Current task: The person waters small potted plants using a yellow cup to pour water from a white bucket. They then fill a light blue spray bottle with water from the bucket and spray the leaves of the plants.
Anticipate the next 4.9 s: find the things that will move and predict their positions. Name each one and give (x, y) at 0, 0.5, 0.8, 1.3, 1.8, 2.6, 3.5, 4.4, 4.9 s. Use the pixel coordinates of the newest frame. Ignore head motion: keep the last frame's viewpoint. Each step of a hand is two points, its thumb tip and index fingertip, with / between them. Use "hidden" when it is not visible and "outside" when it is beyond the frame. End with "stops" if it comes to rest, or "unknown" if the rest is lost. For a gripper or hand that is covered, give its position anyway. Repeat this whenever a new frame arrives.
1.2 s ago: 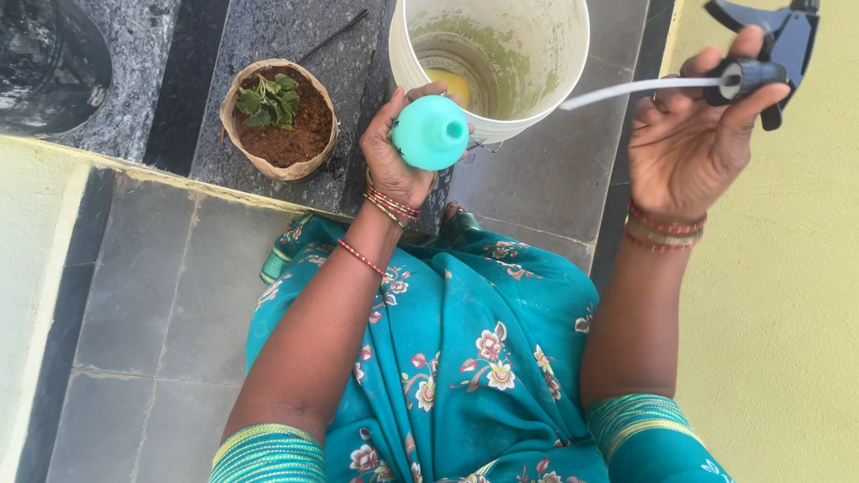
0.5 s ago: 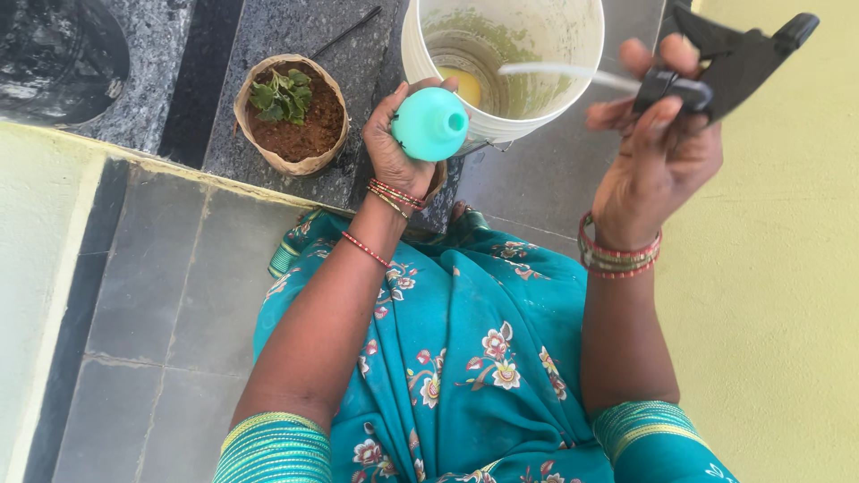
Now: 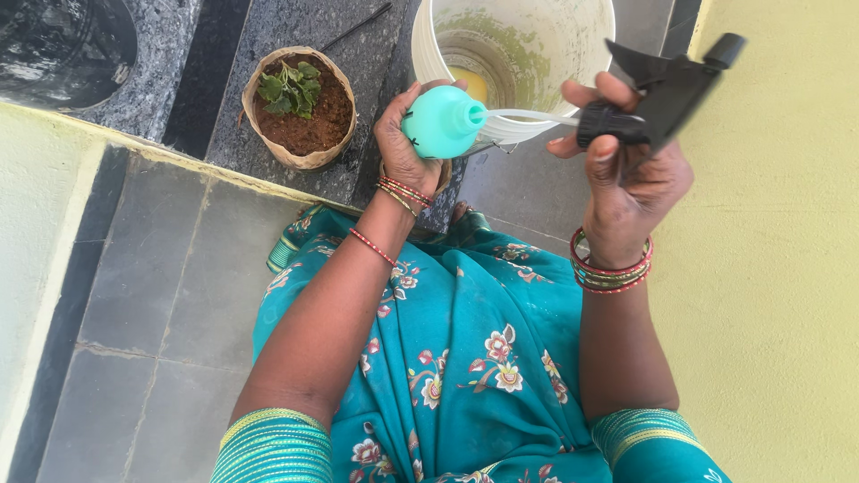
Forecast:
light blue spray bottle: (442, 122) (455, 130) (461, 129) (460, 128) (460, 126) (451, 120) (487, 88) (461, 84) (468, 81)
black trigger spray head with tube: (658, 97) (572, 80) (548, 73) (533, 67) (530, 67) (515, 58) (558, 15) (524, 23) (538, 18)
left hand: (409, 84)/(446, 82) (424, 93)/(454, 91) (427, 96)/(456, 93) (425, 94)/(453, 94) (427, 90)/(452, 94) (415, 89)/(442, 87) (485, 101)/(470, 44) (503, 97)/(439, 57) (501, 110)/(433, 38)
right hand: (599, 138)/(607, 89) (543, 122)/(544, 72) (521, 119)/(519, 78) (487, 132)/(503, 73) (484, 129)/(495, 76) (464, 99)/(489, 92) (508, 57)/(540, 45) (482, 78)/(528, 43) (475, 65)/(564, 26)

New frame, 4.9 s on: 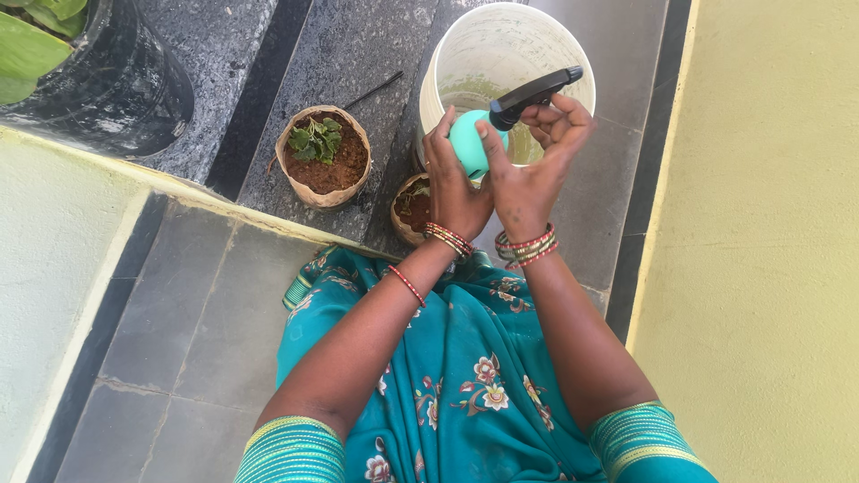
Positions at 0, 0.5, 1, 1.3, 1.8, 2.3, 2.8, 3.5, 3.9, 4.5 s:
light blue spray bottle: (475, 141) (476, 144) (482, 149) (501, 161) (489, 157) (493, 155) (487, 190) (431, 237) (420, 237) (426, 243)
black trigger spray head with tube: (532, 95) (524, 91) (533, 89) (546, 79) (538, 80) (533, 71) (526, 127) (400, 175) stops
left hand: (502, 165)/(447, 108) (499, 163)/(450, 104) (510, 167)/(462, 121) (503, 182)/(501, 132) (520, 181)/(480, 132) (517, 182)/(485, 132) (504, 220)/(485, 149) (287, 137)/(267, 135) (289, 141)/(273, 140) (287, 145)/(274, 146)
right hand: (481, 129)/(552, 101) (496, 120)/(548, 103) (504, 118)/(555, 92) (552, 123)/(581, 85) (533, 118)/(563, 87) (531, 131)/(542, 86) (468, 158)/(480, 120) (385, 208)/(392, 201) (377, 206)/(385, 199) (380, 213)/(388, 205)

